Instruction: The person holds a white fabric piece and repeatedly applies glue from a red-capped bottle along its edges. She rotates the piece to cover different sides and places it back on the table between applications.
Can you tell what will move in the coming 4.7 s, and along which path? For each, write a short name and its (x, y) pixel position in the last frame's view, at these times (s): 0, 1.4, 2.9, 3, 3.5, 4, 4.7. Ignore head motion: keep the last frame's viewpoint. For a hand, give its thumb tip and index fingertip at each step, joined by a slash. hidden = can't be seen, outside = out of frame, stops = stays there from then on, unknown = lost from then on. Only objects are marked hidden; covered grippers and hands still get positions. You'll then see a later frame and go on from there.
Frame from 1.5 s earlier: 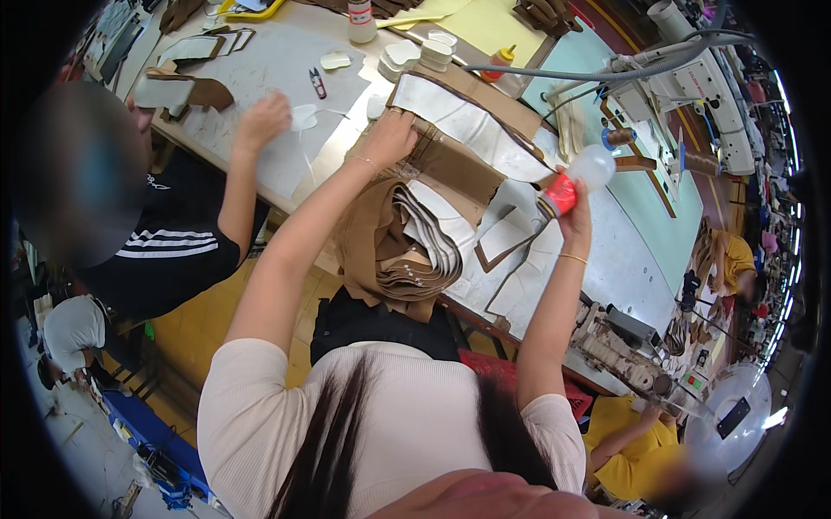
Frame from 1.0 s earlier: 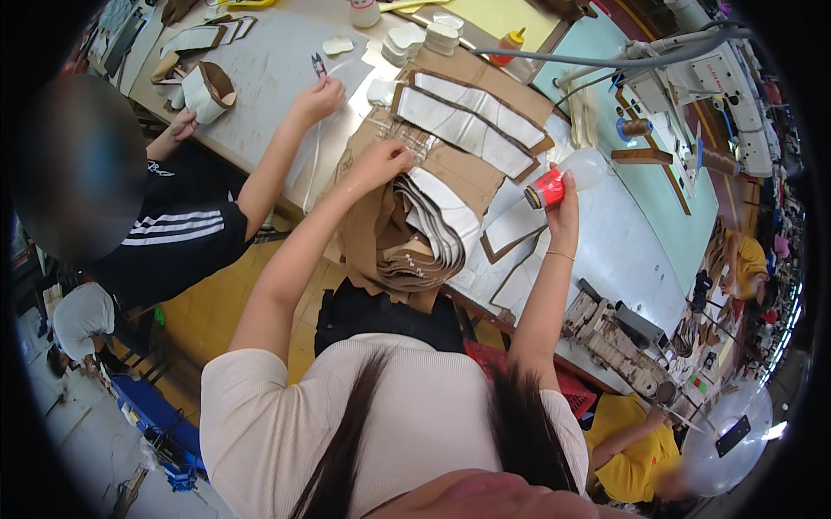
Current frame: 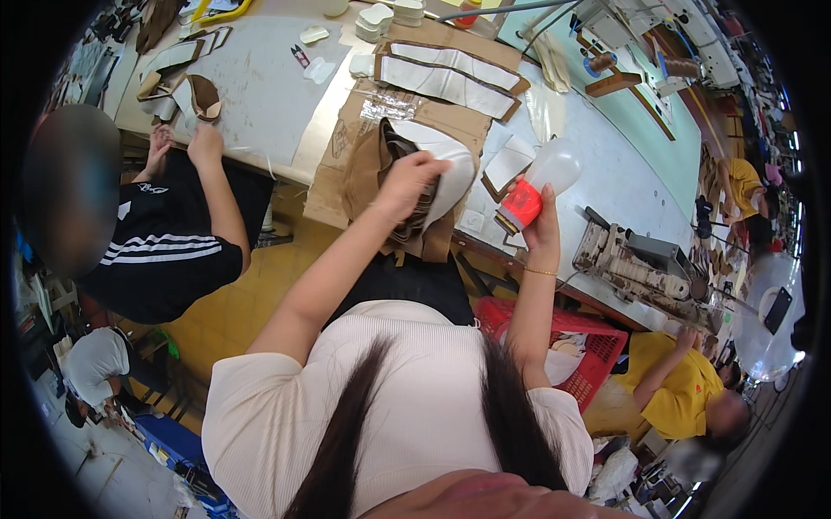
glue bottle with red-taped neck: (540, 184) (509, 132) (443, 165) (448, 152) (434, 199) (530, 109) (562, 125)
white fabric piece with brown trim: (444, 162) (323, 199) (313, 160) (318, 158) (301, 135) (317, 166) (314, 142)
left hand: (445, 166)/(440, 172) (324, 179)/(342, 155) (298, 152)/(347, 125) (294, 146)/(352, 123) (263, 143)/(339, 107) (255, 149)/(329, 109) (244, 99)/(327, 68)
right hand: (549, 184)/(518, 180) (513, 152)/(495, 100) (368, 180)/(400, 117) (368, 174)/(396, 115) (361, 191)/(393, 118) (477, 96)/(521, 79) (486, 101)/(539, 78)

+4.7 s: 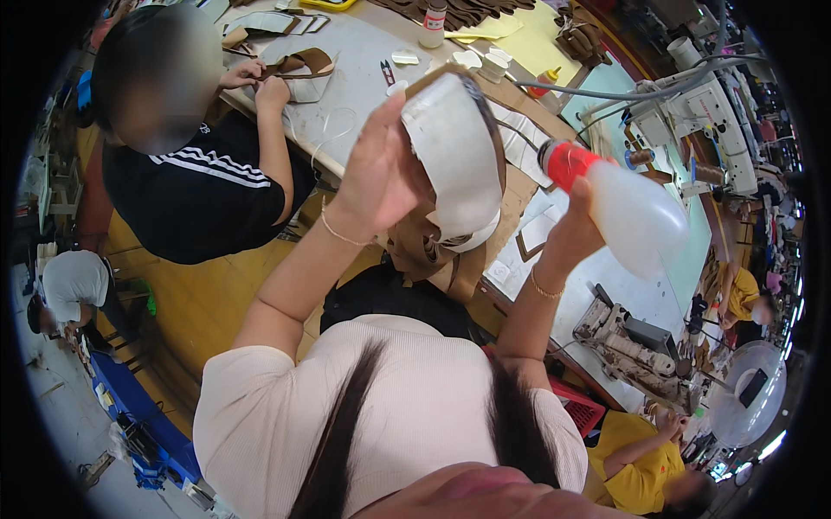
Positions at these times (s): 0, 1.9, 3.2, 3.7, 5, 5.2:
glue bottle with red-taped neck: (615, 204) (553, 188) (509, 213) (538, 184) (538, 140) (508, 151)
white fabric piece with brown trim: (454, 156) (421, 189) (404, 148) (406, 155) (378, 161) (380, 164)
left hand: (395, 92)/(462, 100) (360, 166)/(429, 164) (327, 143)/(440, 138) (325, 143)/(431, 128) (296, 142)/(377, 126) (293, 153)/(376, 129)
right hand: (570, 172)/(606, 165) (483, 169)/(526, 139) (436, 214)/(452, 169) (472, 178)/(506, 139) (477, 140)/(507, 112) (446, 143)/(471, 115)

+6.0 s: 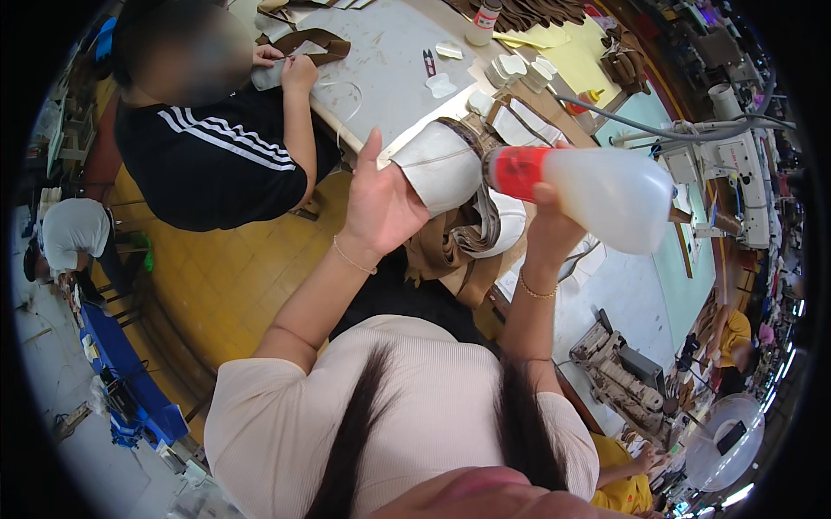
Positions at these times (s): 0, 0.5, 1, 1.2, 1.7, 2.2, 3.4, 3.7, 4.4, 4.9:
glue bottle with red-taped neck: (582, 189) (519, 196) (563, 218) (570, 173) (558, 212) (621, 210) (604, 255) (592, 219) (596, 205) (568, 225)
white fabric piece with brown trim: (439, 165) (439, 130) (440, 132) (444, 143) (447, 167) (446, 184) (464, 197) (461, 201) (480, 179) (463, 170)
left hand: (367, 127)/(449, 134) (373, 122)/(468, 134) (373, 112)/(466, 121) (372, 115)/(464, 122) (378, 130)/(456, 140) (368, 137)/(454, 144) (403, 148)/(472, 163) (396, 145)/(472, 161) (433, 128)/(517, 164) (401, 129)/(501, 157)
right hand: (526, 168)/(560, 145) (471, 188)/(498, 151) (484, 206)/(515, 162) (507, 177)/(528, 146) (522, 174)/(547, 159) (592, 193)/(607, 170) (568, 234)/(597, 198) (573, 200)/(589, 182) (526, 195)/(567, 165) (501, 214)/(538, 185)

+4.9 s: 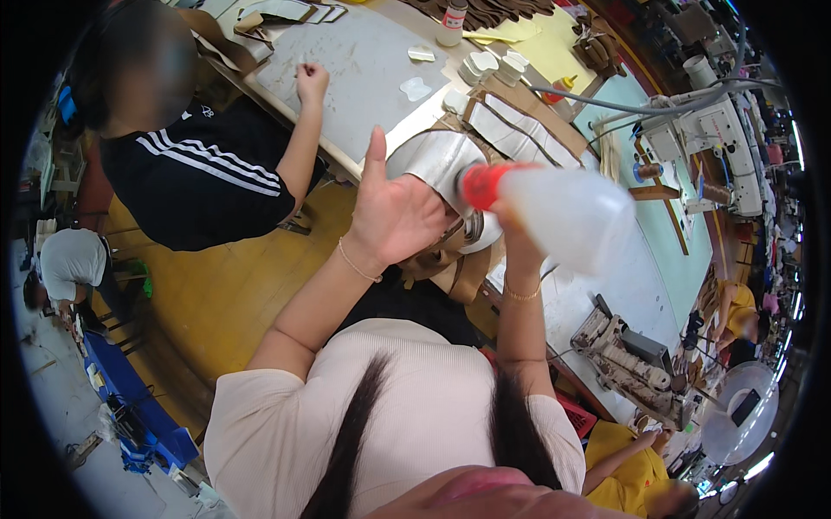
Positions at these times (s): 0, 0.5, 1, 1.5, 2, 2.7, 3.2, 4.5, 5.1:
glue bottle with red-taped neck: (548, 208) (555, 276) (618, 196) (615, 207) (547, 206) (523, 159) (520, 199) (605, 191) (625, 189)
white fabric piece with brown trim: (436, 163) (449, 186) (451, 214) (431, 192) (411, 177) (426, 166) (427, 138) (435, 169) (433, 167)
left hand: (370, 129)/(474, 147) (350, 153)/(461, 156) (337, 167)/(455, 171) (364, 166)/(434, 154) (362, 160)/(426, 147) (359, 135)/(440, 144) (346, 121)/(444, 120) (340, 132)/(435, 135) (354, 140)/(441, 139)
right hand: (478, 203)/(513, 170) (496, 252)/(536, 203) (551, 188)/(584, 166) (573, 191)/(610, 158) (503, 180)/(524, 140) (463, 162)/(491, 142) (444, 195)/(471, 156) (549, 171)/(581, 152) (573, 159)/(600, 154)

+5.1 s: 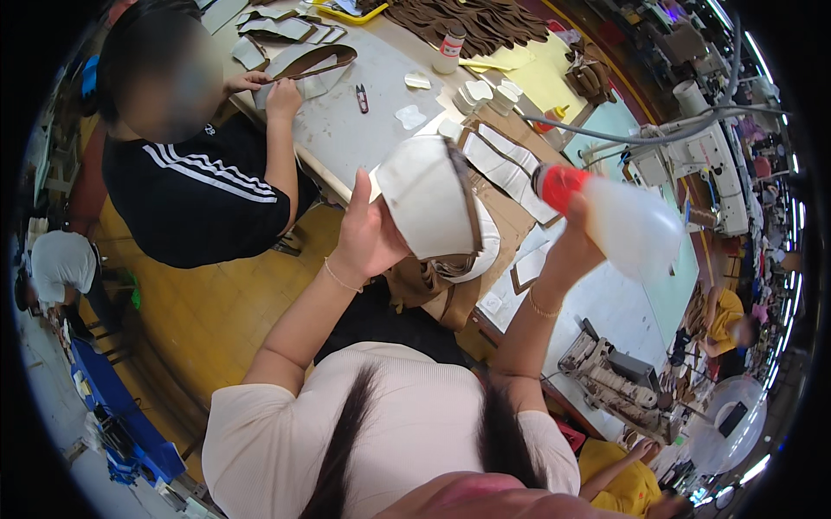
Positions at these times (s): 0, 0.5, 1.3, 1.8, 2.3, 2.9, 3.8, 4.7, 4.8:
glue bottle with red-taped neck: (610, 218) (582, 223) (546, 197) (521, 220) (533, 240) (594, 242) (594, 230) (589, 273) (570, 275)
white fabric piece with brown trim: (430, 196) (427, 195) (424, 189) (410, 172) (416, 179) (426, 208) (436, 208) (433, 202) (432, 202)
left hand: (357, 168)/(438, 168) (381, 172)/(431, 161) (357, 158)/(442, 162) (342, 152)/(441, 151) (337, 154)/(434, 148) (332, 163)/(435, 165) (352, 183)/(442, 184) unknown
right hand: (562, 191)/(588, 185) (521, 205)/(555, 182) (504, 192)/(526, 176) (465, 209)/(489, 187) (479, 224)/(514, 196) (550, 220)/(580, 205) (546, 209)/(568, 198) (525, 246)/(563, 218) (512, 252)/(560, 217)

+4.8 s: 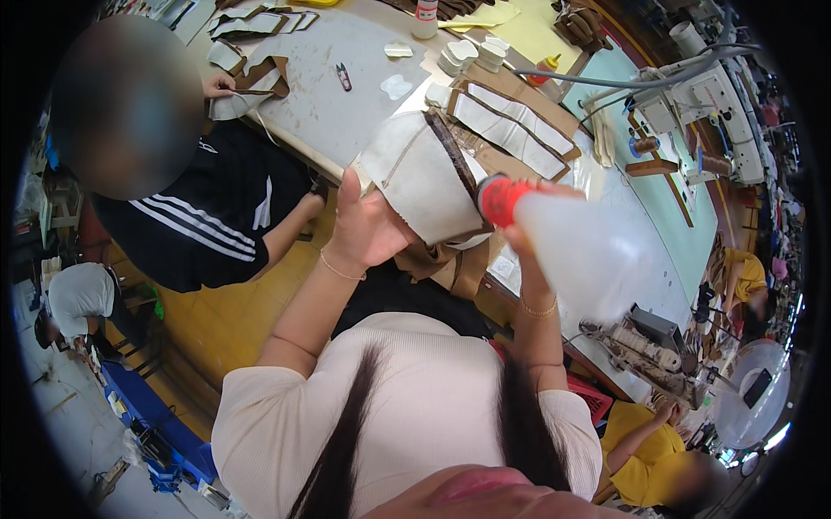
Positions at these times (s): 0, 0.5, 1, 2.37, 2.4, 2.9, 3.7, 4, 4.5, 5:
glue bottle with red-taped neck: (569, 240) (630, 194) (616, 198) (561, 206) (557, 207) (512, 224) (514, 212) (556, 196) (593, 237) (540, 212)
white fabric piece with brown trim: (410, 174) (408, 171) (492, 153) (489, 156) (489, 156) (489, 156) (489, 156) (489, 156) (489, 156) hidden
white fabric piece with brown trim: (449, 236) (449, 236) (449, 236) (488, 192) (487, 193) (477, 193) (399, 228) (393, 224) (401, 237) (392, 228)
right hand: (501, 219)/(551, 176) (612, 189)/(597, 161) (638, 228)/(582, 175) (563, 206)/(543, 199) (557, 207)/(538, 199) (514, 227)/(499, 205) (522, 211)/(494, 207) (562, 209)/(536, 175) (534, 245)/(584, 163) (482, 188)/(537, 142)

